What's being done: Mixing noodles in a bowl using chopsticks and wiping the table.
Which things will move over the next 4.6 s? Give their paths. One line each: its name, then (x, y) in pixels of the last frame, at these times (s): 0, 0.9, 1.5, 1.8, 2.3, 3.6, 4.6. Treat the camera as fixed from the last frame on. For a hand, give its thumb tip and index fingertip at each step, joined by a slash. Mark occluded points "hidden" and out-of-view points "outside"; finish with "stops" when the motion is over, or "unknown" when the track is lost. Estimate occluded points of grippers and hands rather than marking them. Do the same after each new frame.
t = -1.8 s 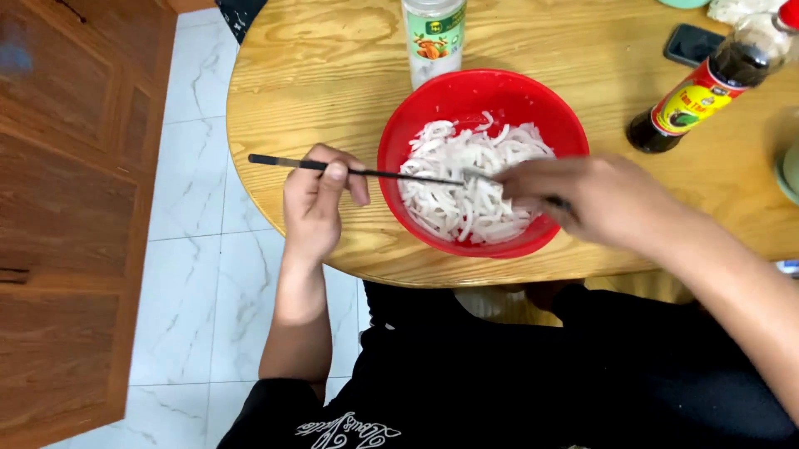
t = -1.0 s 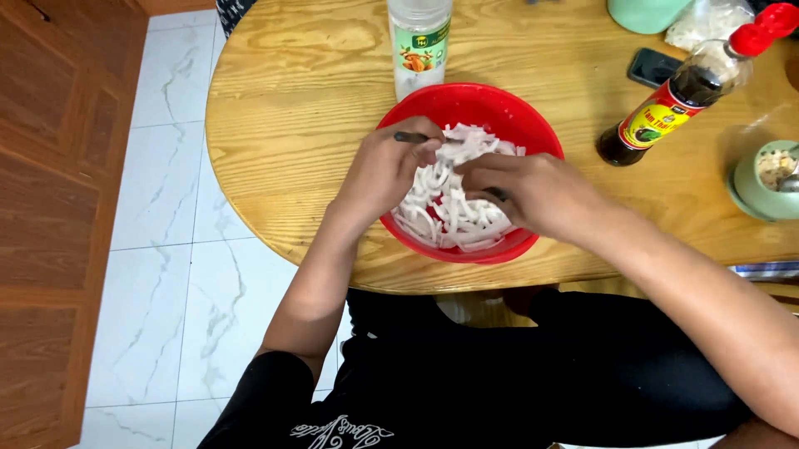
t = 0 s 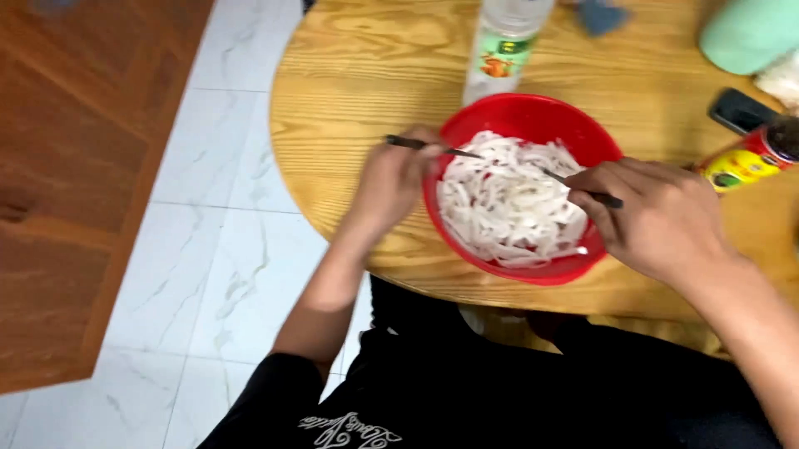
black chopstick: (433, 147) (442, 147) (445, 161) (435, 160) (460, 169) (479, 168) (461, 178)
black chopstick: (583, 188) (609, 190) (580, 194) (572, 167) (581, 198) (563, 161) (590, 173)
left hand: (444, 154)/(452, 154) (436, 141)/(446, 145) (430, 155)/(447, 156) (420, 154)/(441, 151) (439, 165)/(457, 163) (460, 174)/(475, 153) (452, 155)/(463, 166)
right hand: (576, 195)/(577, 188) (593, 191)/(606, 189) (575, 192)/(558, 192) (563, 171)/(561, 168) (567, 190)/(568, 193) (551, 157)/(575, 165) (587, 162)/(594, 171)

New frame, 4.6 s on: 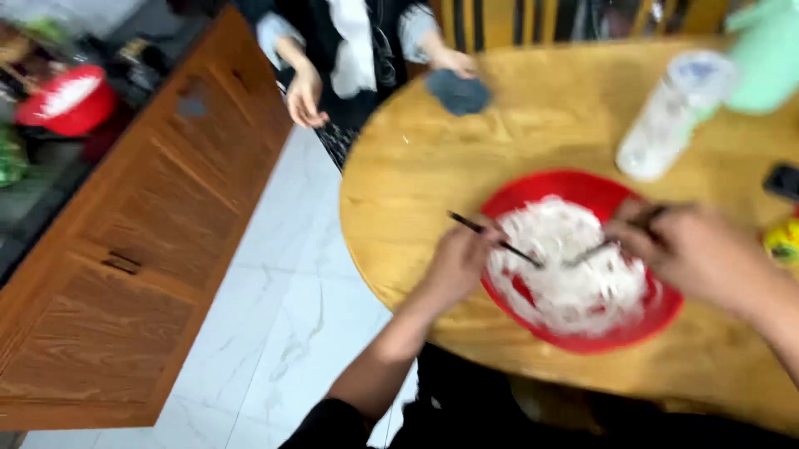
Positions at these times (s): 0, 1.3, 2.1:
black chopstick: (496, 239) (486, 221) (490, 214)
black chopstick: (614, 237) (625, 251) (623, 274)
left hand: (487, 221)/(497, 230) (448, 172)/(506, 168) (447, 167)/(500, 169)
right hand: (609, 227)/(620, 235) (654, 212)/(631, 230) (639, 271)/(624, 261)

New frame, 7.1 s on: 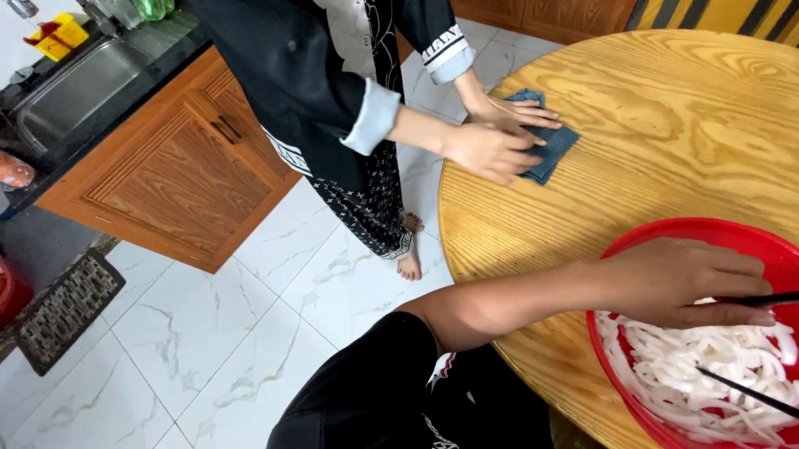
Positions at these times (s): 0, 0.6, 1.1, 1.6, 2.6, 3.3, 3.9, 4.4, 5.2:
black chopstick: (764, 299) (759, 302) (756, 259) (719, 241) (705, 188) (717, 228) (724, 207) (701, 215) (726, 215)
left hand: (756, 321)/(765, 306) (755, 322)/(763, 303) (747, 298)/(756, 286) (747, 261)/(757, 255) (726, 186)/(703, 209) (740, 211)/(722, 239) (752, 214)/(728, 234) (727, 192)/(700, 218) (754, 218)/(728, 243)

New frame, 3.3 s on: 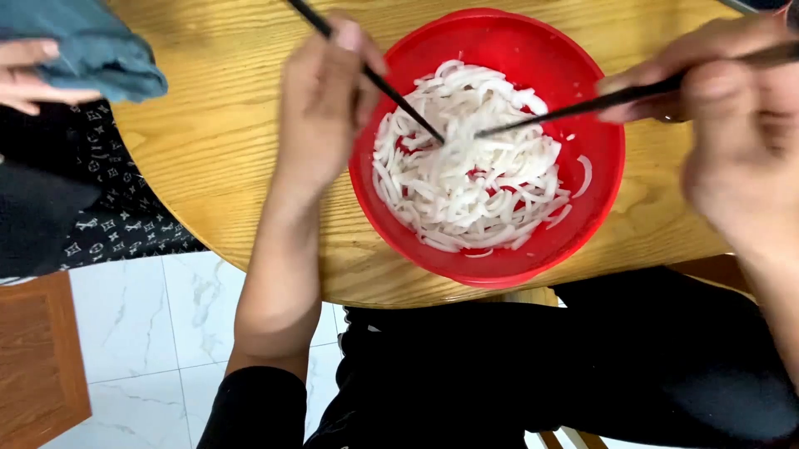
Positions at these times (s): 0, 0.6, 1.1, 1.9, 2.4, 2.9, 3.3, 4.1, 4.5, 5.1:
black chopstick: (362, 67) (347, 36) (343, 58) (361, 42) (356, 36) (356, 33) (355, 34) (366, 51) stops
black chopstick: (630, 95) (630, 62) (658, 71) (685, 65) (672, 70) (675, 73) (645, 79) (642, 77) (652, 74) (624, 80)
left hand: (359, 32)/(381, 74) (371, 29)/(383, 62) (335, 12)/(350, 59) (382, 28)/(393, 71) (386, 30)/(397, 72) (387, 29)/(397, 72) (388, 29)/(398, 73) (388, 35)/(392, 79) stops
right hand: (699, 77)/(643, 77) (678, 19)/(636, 46) (677, 28)/(646, 66) (688, 38)/(669, 67) (675, 53)/(653, 67) (689, 56)/(653, 62) (647, 70)/(628, 75) (647, 69)/(623, 63) (653, 65)/(628, 63) (629, 75)/(611, 72)

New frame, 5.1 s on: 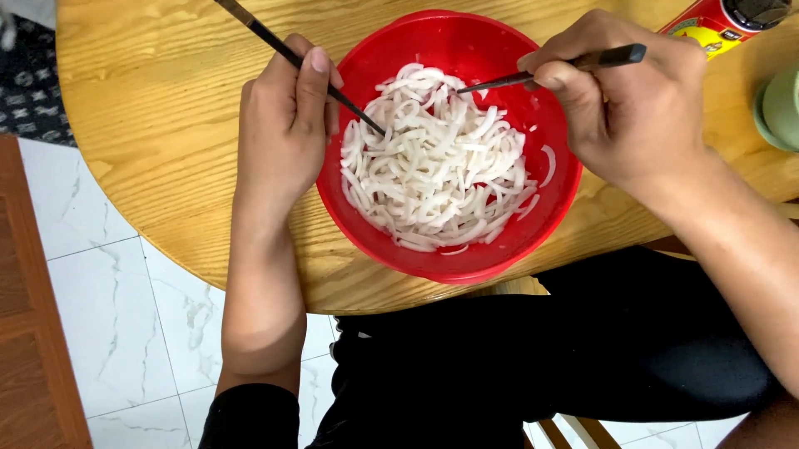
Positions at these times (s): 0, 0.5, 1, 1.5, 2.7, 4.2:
right hand: (549, 67)/(541, 65) (552, 68)/(541, 60) (542, 76)/(531, 68) (537, 79)/(532, 73) (530, 88)/(534, 85) (532, 86)/(532, 76)

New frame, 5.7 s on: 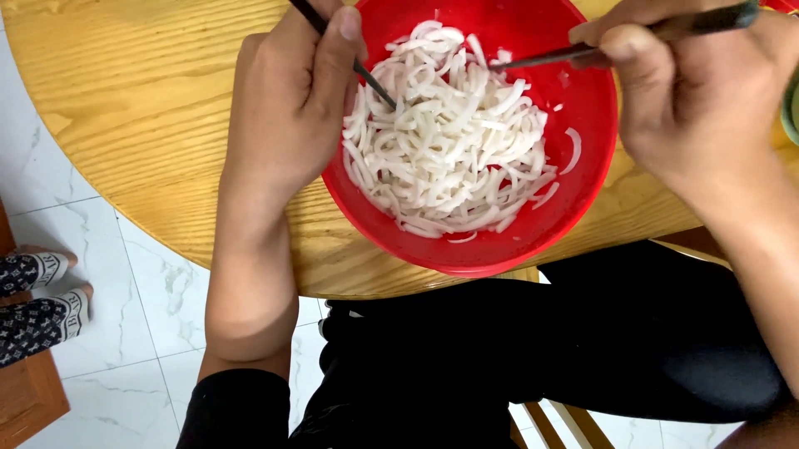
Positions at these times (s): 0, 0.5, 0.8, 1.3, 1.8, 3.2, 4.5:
black chopstick: (337, 45) (346, 55) (320, 51) (355, 47) (305, 29) (310, 45) (333, 42)
black chopstick: (618, 44) (612, 52) (612, 57) (612, 62) (601, 40) (584, 59) (607, 54)
left hand: (346, 10)/(349, 61) (345, 10)/(360, 66) outside/(322, 39) outside/(362, 49) outside/(288, 8) outside/(304, 36) outside/(353, 41)
right hand: (608, 34)/(586, 41) outside/(655, 18) unknown

